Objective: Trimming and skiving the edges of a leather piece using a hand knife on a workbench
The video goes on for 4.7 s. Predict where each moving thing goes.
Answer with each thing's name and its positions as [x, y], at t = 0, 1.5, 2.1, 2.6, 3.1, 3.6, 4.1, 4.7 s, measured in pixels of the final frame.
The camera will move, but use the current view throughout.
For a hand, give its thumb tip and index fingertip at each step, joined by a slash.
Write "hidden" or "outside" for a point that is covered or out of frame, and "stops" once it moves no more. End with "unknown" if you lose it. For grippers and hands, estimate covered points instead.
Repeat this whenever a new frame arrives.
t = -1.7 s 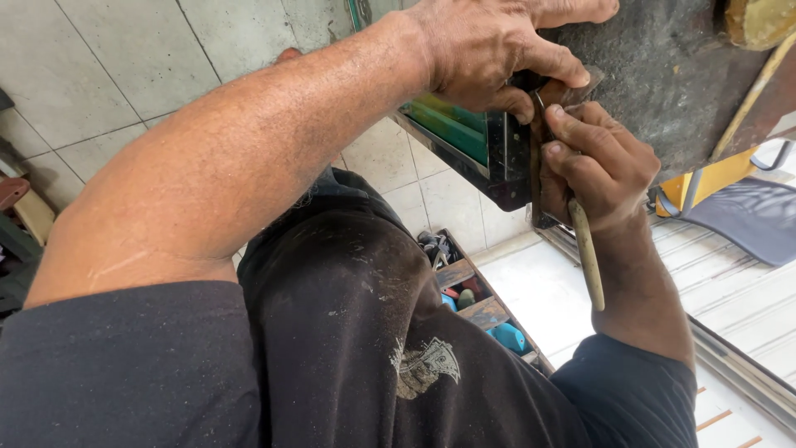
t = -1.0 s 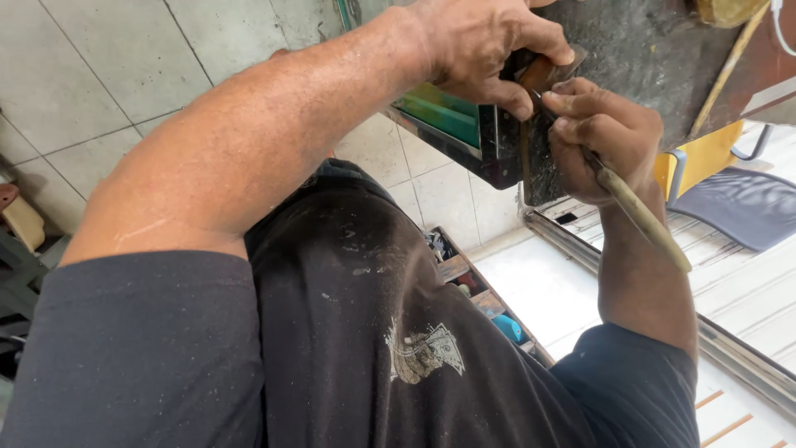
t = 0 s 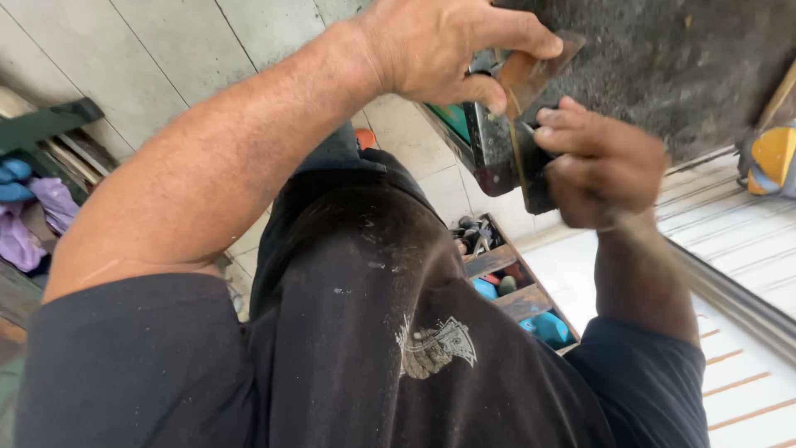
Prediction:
hand knife with pale handle: [618, 221] [524, 191] [522, 196] [584, 239] [538, 196] [533, 197] [527, 192] [586, 247]
left hand: [514, 116]/[550, 42] [507, 91]/[545, 60] [510, 91]/[539, 59] [514, 107]/[560, 55] [512, 101]/[541, 64] [516, 105]/[554, 66] [513, 96]/[540, 68] [519, 103]/[572, 46]
right hand: [564, 160]/[574, 174] [497, 105]/[506, 123] [507, 126]/[519, 142] [546, 175]/[556, 185] [512, 125]/[514, 129] [509, 128]/[508, 128] [510, 117]/[522, 139] [547, 174]/[555, 185]

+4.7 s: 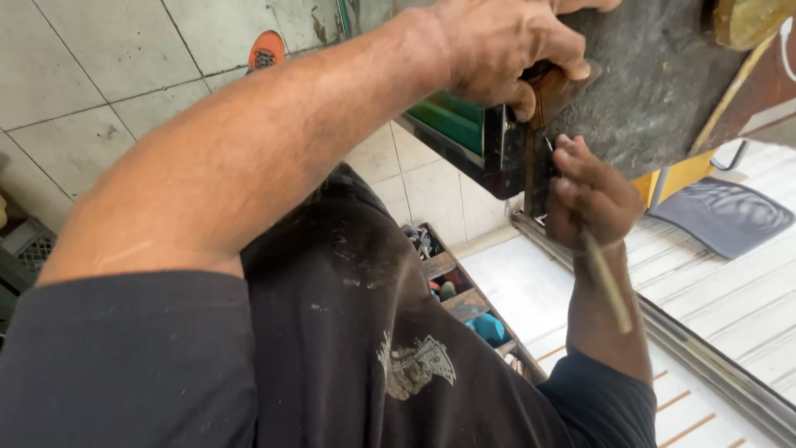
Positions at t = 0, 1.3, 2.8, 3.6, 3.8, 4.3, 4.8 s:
hand knife with pale handle: [591, 243] [540, 184] [555, 192] [544, 218] [561, 239] [550, 194] [535, 186]
left hand: [523, 114]/[573, 70] [521, 98]/[556, 77] [521, 102]/[550, 85] [539, 89]/[548, 73] [528, 104]/[552, 80] [525, 104]/[551, 85] [525, 98]/[562, 79]
right hand: [556, 178]/[563, 189] [538, 107]/[543, 126] [539, 123]/[542, 133] [542, 154]/[548, 174] [552, 178]/[555, 190] [531, 121]/[537, 133] [530, 111]/[541, 131]

